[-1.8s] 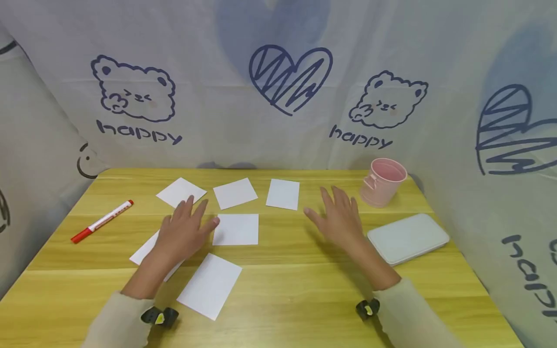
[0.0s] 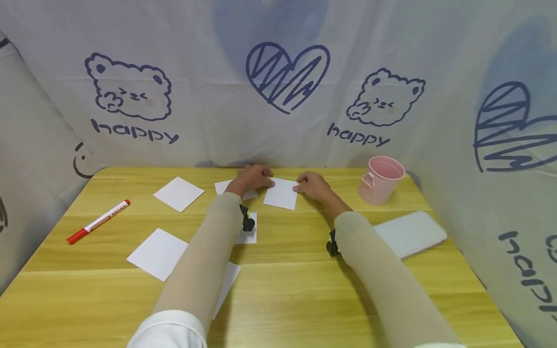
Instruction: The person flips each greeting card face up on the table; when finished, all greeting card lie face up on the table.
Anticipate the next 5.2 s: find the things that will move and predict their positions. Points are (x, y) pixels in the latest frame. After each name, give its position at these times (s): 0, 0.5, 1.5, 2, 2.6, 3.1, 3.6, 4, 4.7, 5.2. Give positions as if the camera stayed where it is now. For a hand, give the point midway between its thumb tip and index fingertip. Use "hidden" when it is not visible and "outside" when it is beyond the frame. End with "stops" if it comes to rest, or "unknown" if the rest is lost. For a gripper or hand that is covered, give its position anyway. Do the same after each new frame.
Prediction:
white greeting card with red calligraphy: (281, 193) (282, 192) (280, 191) (278, 213) (276, 229) (302, 206) (298, 206) (300, 211) (307, 215) (304, 206)
left hand: (272, 180) (271, 179) (273, 169) (272, 185) (273, 197) (282, 205) (279, 203) (276, 198) (286, 199) (284, 193)
right hand: (292, 184) (294, 183) (297, 180) (301, 198) (299, 219) (318, 195) (317, 193) (317, 194) (320, 199) (315, 193)

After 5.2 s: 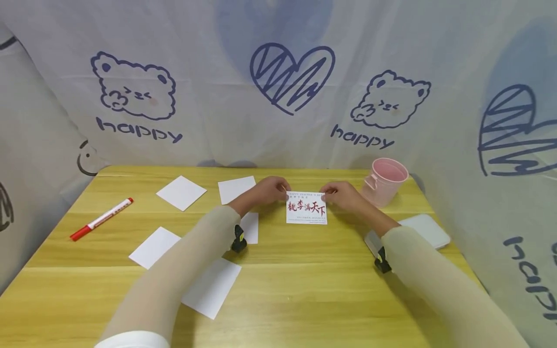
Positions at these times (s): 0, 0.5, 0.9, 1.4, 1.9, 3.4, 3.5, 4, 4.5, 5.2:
white birthday card with red block lettering: (236, 189) (236, 189) (236, 189) (236, 189) (239, 191) (234, 183) (236, 180) (256, 190) (274, 212) (278, 219)
left hand: (287, 194) (287, 194) (276, 186) (231, 177) (219, 181) (222, 171) (223, 169) (235, 175) (249, 199) (256, 205)
right hand: (317, 194) (316, 194) (310, 183) (264, 177) (254, 178) (254, 172) (255, 169) (274, 177) (291, 209) (295, 215)

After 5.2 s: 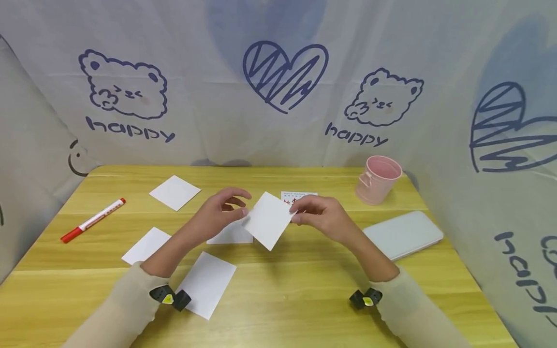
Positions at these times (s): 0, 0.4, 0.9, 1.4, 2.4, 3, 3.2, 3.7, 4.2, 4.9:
white birthday card with red block lettering: (268, 220) (275, 209) (267, 229) (271, 243) (301, 246) (308, 240) (309, 241) (306, 242) (299, 245) (299, 245)
left hand: (250, 204) (264, 215) (259, 210) (266, 218) (284, 224) (289, 220) (289, 220) (285, 218) (246, 208) (218, 210)
right hand: (290, 213) (295, 200) (289, 204) (278, 214) (314, 226) (318, 223) (318, 223) (315, 220) (279, 210) (246, 214)

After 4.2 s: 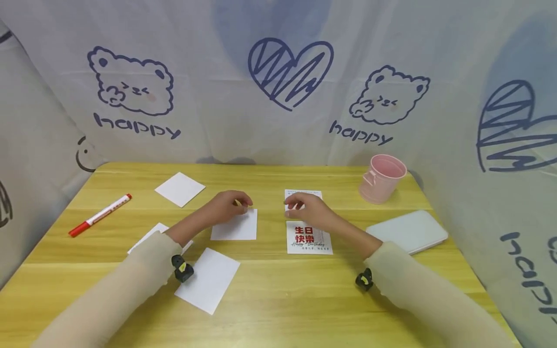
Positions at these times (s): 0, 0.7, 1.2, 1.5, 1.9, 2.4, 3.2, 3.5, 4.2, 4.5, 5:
white greeting card with red calligraphy: (235, 226) (232, 225) (232, 225) (233, 225) (237, 220) (250, 222) (255, 229) (258, 220) (267, 212) (265, 213) (265, 218)
left hand: (250, 205) (223, 207) (223, 209) (222, 210) (225, 206) (238, 204) (254, 203) (259, 199) (277, 217) (274, 216) (262, 203)
right hand: (283, 207) (250, 211) (252, 212) (252, 212) (253, 206) (269, 203) (286, 217) (287, 215) (285, 212) (284, 208) (292, 202)

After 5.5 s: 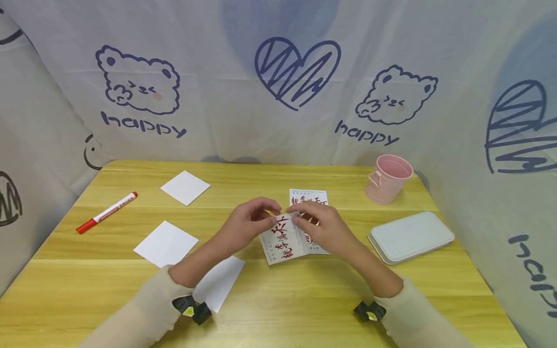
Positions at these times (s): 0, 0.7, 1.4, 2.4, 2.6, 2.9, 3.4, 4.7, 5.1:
white greeting card with red calligraphy: (283, 239) (287, 193) (275, 204) (269, 203) (269, 200) (265, 199) stops
left hand: (277, 212) (259, 193) (249, 190) (250, 188) (250, 187) (248, 185) (248, 188) (221, 249) (220, 251)
right hand: (288, 214) (311, 193) (299, 192) (281, 189) (280, 188) (277, 188) (277, 190) (235, 258) (238, 257)

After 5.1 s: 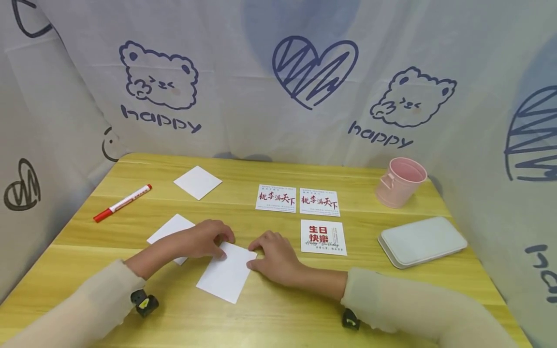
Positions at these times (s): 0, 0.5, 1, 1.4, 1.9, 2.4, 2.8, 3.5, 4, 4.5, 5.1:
white greeting card with red calligraphy: (227, 273) (230, 268) (240, 268) (256, 252) (281, 220) (288, 223) (280, 232) (274, 242) (272, 233) stops
left hand: (230, 246) (233, 241) (246, 237) (260, 222) (267, 212) (267, 215) (260, 212) (256, 221) (256, 213) (259, 213) (251, 199)
right hand: (248, 253) (249, 249) (260, 251) (274, 236) (298, 206) (303, 202) (298, 209) (289, 224) (287, 218) (289, 218) (290, 197)

